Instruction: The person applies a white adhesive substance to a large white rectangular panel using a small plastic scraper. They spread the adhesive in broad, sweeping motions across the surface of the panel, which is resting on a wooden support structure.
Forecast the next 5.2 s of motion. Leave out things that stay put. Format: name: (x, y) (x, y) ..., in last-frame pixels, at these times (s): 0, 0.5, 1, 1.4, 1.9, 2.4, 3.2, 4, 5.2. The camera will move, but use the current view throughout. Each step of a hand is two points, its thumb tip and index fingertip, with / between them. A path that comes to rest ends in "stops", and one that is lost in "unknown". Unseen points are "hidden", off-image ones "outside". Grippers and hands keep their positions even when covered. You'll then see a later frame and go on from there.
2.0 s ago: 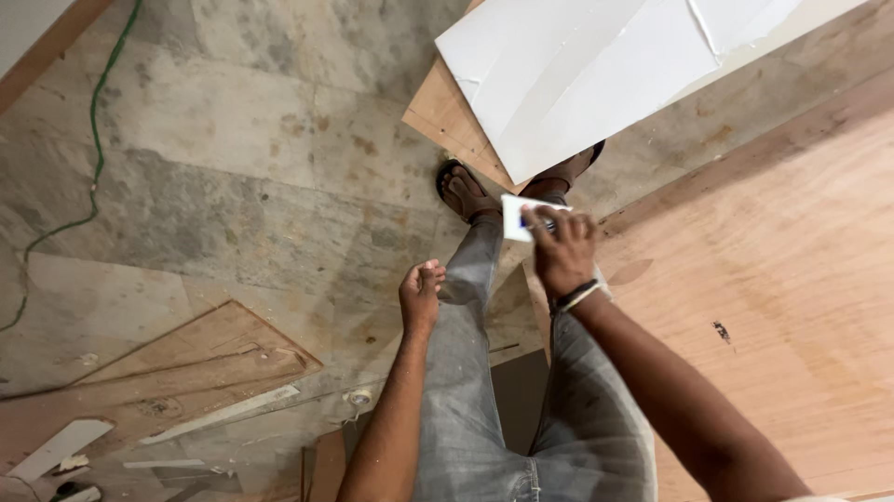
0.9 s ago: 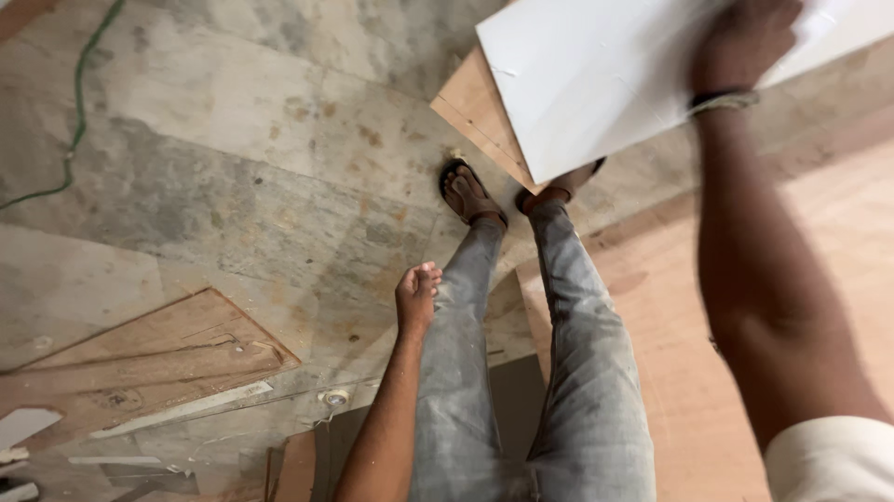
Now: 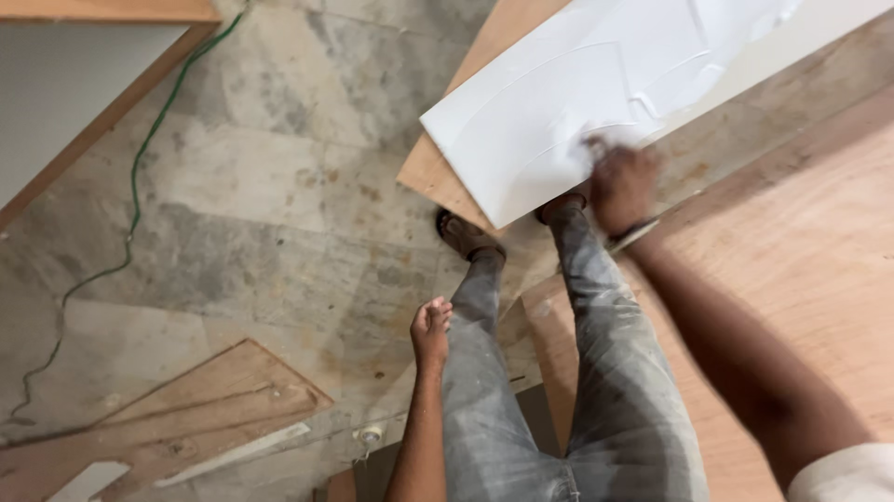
small white plastic scraper: (587, 145) (576, 186) outside (722, 54) (709, 135) (605, 155) (543, 156) (598, 185) (531, 170)
left hand: (434, 301)/(442, 298) (507, 275)/(511, 274) (525, 257)/(524, 259) (560, 252)/(555, 255) (556, 243)/(555, 246) (505, 253)/(502, 257) (541, 213)/(531, 216) (571, 212)/(558, 206) (523, 207)/(526, 213)
right hand: (608, 152)/(591, 138) (590, 200)/(579, 163) outside (754, 69)/(751, 58) (707, 166)/(709, 149) (606, 160)/(603, 140) (555, 164)/(536, 154) (609, 197)/(588, 188) (688, 132)/(759, 94)

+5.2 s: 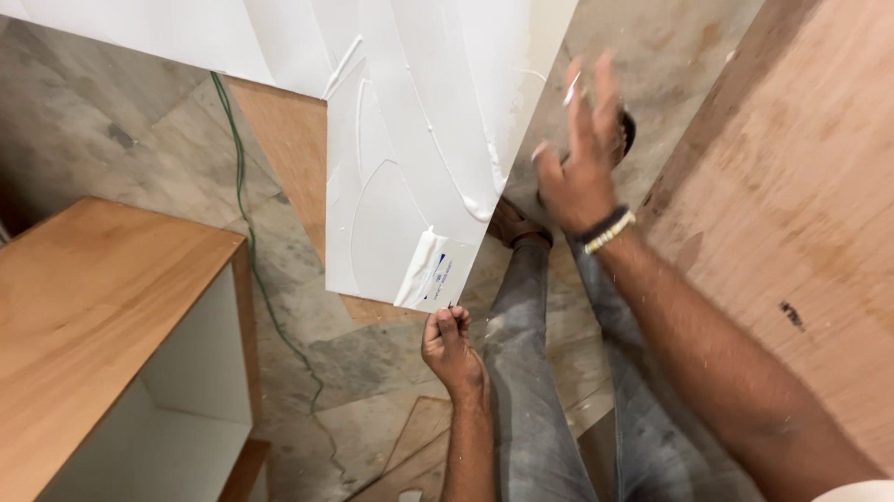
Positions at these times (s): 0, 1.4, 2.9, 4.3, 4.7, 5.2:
small white plastic scraper: (434, 272) (501, 239) outside (438, 183) (539, 131) (560, 61)
left hand: (441, 314)/(455, 309) (499, 294)/(516, 289) outside (665, 7)/outside (690, 6)/outside outside
right hand: (552, 141)/(587, 63) outside outside (428, 149)/(428, 183) (543, 110)/(536, 142) (551, 38)/(550, 76)

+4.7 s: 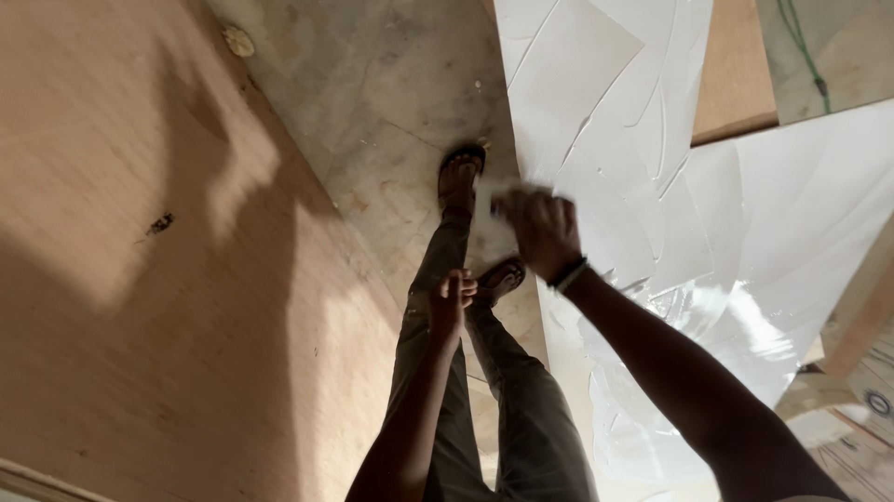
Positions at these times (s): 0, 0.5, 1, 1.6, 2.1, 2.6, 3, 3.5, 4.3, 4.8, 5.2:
small white plastic scraper: (514, 204) (528, 244) (536, 240) (546, 236) (612, 178) (569, 120) (591, 326) (741, 314) (580, 350) (722, 322) (498, 254)
left hand: (458, 272)/(470, 275) (465, 284)/(477, 284) (552, 328)/(544, 306) (563, 349)/(550, 337) (563, 363)/(556, 343) (576, 369)/(563, 328) (565, 401)/(554, 365) (547, 378)/(536, 342) (533, 391)/(520, 357) (566, 401)/(543, 357) (568, 399)/(550, 358)
right hand: (524, 221)/(510, 193) (545, 255)/(527, 232) (618, 94)/(630, 72) (566, 231)/(575, 216) (626, 184)/(615, 168) (592, 124)/(574, 103) (593, 342)/(586, 324) (709, 291)/(747, 306) (590, 365)/(589, 347) (718, 326)/(714, 314) (511, 271)/(504, 249)

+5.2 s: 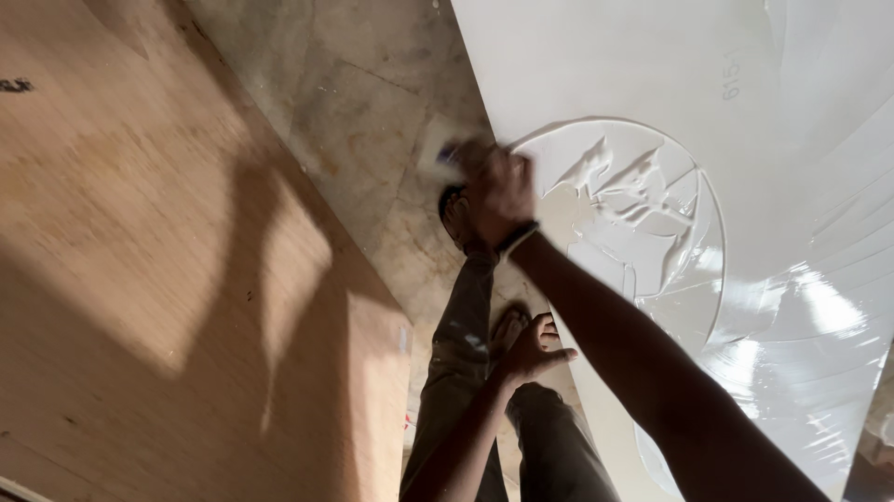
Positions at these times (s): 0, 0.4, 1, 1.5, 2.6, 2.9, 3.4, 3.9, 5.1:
small white plastic scraper: (455, 153) (584, 307) (721, 127) (575, 263) (505, 276) (601, 356) (725, 182) (624, 295) (559, 317)
left hand: (577, 353)/(553, 313) (557, 378)/(537, 338) (596, 374)/(567, 325) (551, 368)/(527, 334) (566, 383)/(558, 353) (545, 384)/(533, 352) (578, 391)/(563, 353) (560, 385)/(545, 351) (532, 402)/(519, 372)
right hand: (476, 177)/(462, 144) (597, 327)/(592, 307) (707, 171)/(726, 137) (585, 279)/(575, 266) (532, 285)/(517, 271) (619, 378)/(607, 364) (716, 213)/(729, 176) (618, 302)/(618, 290) (562, 332)/(553, 322)

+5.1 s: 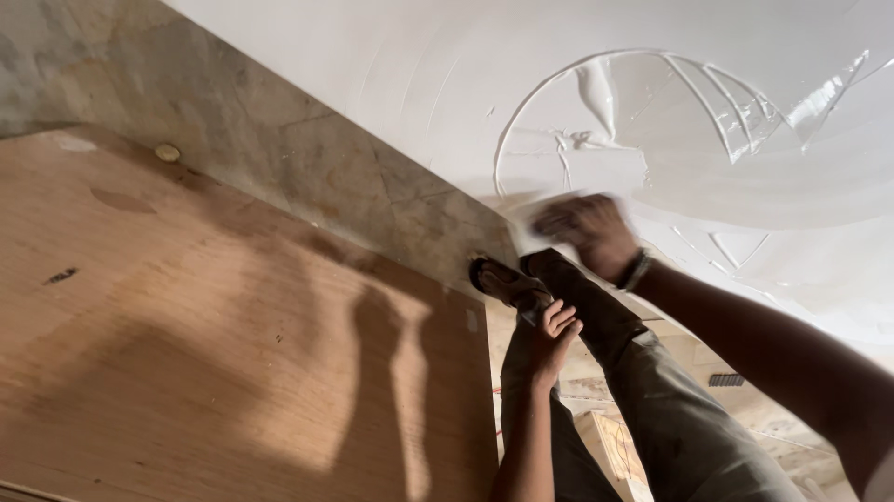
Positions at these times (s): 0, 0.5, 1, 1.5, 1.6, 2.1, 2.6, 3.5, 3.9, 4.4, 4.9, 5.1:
small white plastic scraper: (539, 226) (851, 142) (501, 257) (734, 273) (867, 228) (515, 167) (657, 305) (465, 221) (668, 306) (847, 137) (604, 310) (679, 306)
left hand: (578, 323)/(562, 301) (586, 314)/(567, 291) (580, 335)/(560, 311) (585, 344)/(563, 321) (584, 347)/(561, 323) (597, 347)/(577, 327) (598, 351)/(578, 332) (597, 347)/(581, 330) (607, 358)/(589, 340) (596, 362)/(580, 345) (607, 369)/(591, 350) (608, 366)/(589, 348)
right hand: (552, 239)/(535, 234) (833, 171)/(863, 124) (525, 265)/(492, 247) (747, 280)/(732, 263) (851, 262)/(867, 236) (539, 181)/(511, 167) (697, 300)/(661, 291) (484, 232)/(459, 220) (702, 309)/(675, 297) (837, 156)/(856, 138) (630, 315)/(605, 302) (705, 314)/(679, 296)

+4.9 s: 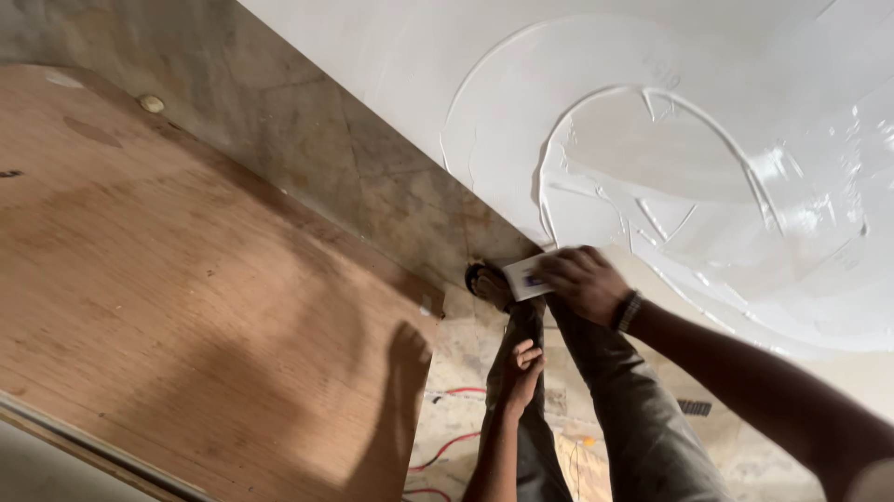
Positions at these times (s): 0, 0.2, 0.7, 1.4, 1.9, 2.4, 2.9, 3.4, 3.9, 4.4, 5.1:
small white plastic scraper: (532, 276) (613, 286) (771, 50) (622, 298) (848, 152) (499, 241) (751, 318) (741, 73) (590, 294) (864, 291) (573, 327)
left hand: (543, 355)/(533, 338) (545, 352)/(531, 336) (551, 340)/(538, 325) (572, 382)/(557, 365) (577, 379)/(563, 364) (572, 374)/(560, 361) (561, 388)/(548, 372) (568, 386)/(556, 371) (568, 391)/(556, 374) (563, 364)/(550, 347) (558, 373)/(544, 358)
right hand: (559, 285)/(534, 267) (638, 296)/(614, 276) (762, 60)/(775, 55) (647, 311)/(624, 291) (836, 149)/(837, 146) (526, 243)/(503, 233) (752, 330)/(738, 312) (723, 102)/(726, 63) (622, 301)/(594, 298) (857, 317)/(877, 295) (595, 326)/(565, 323)

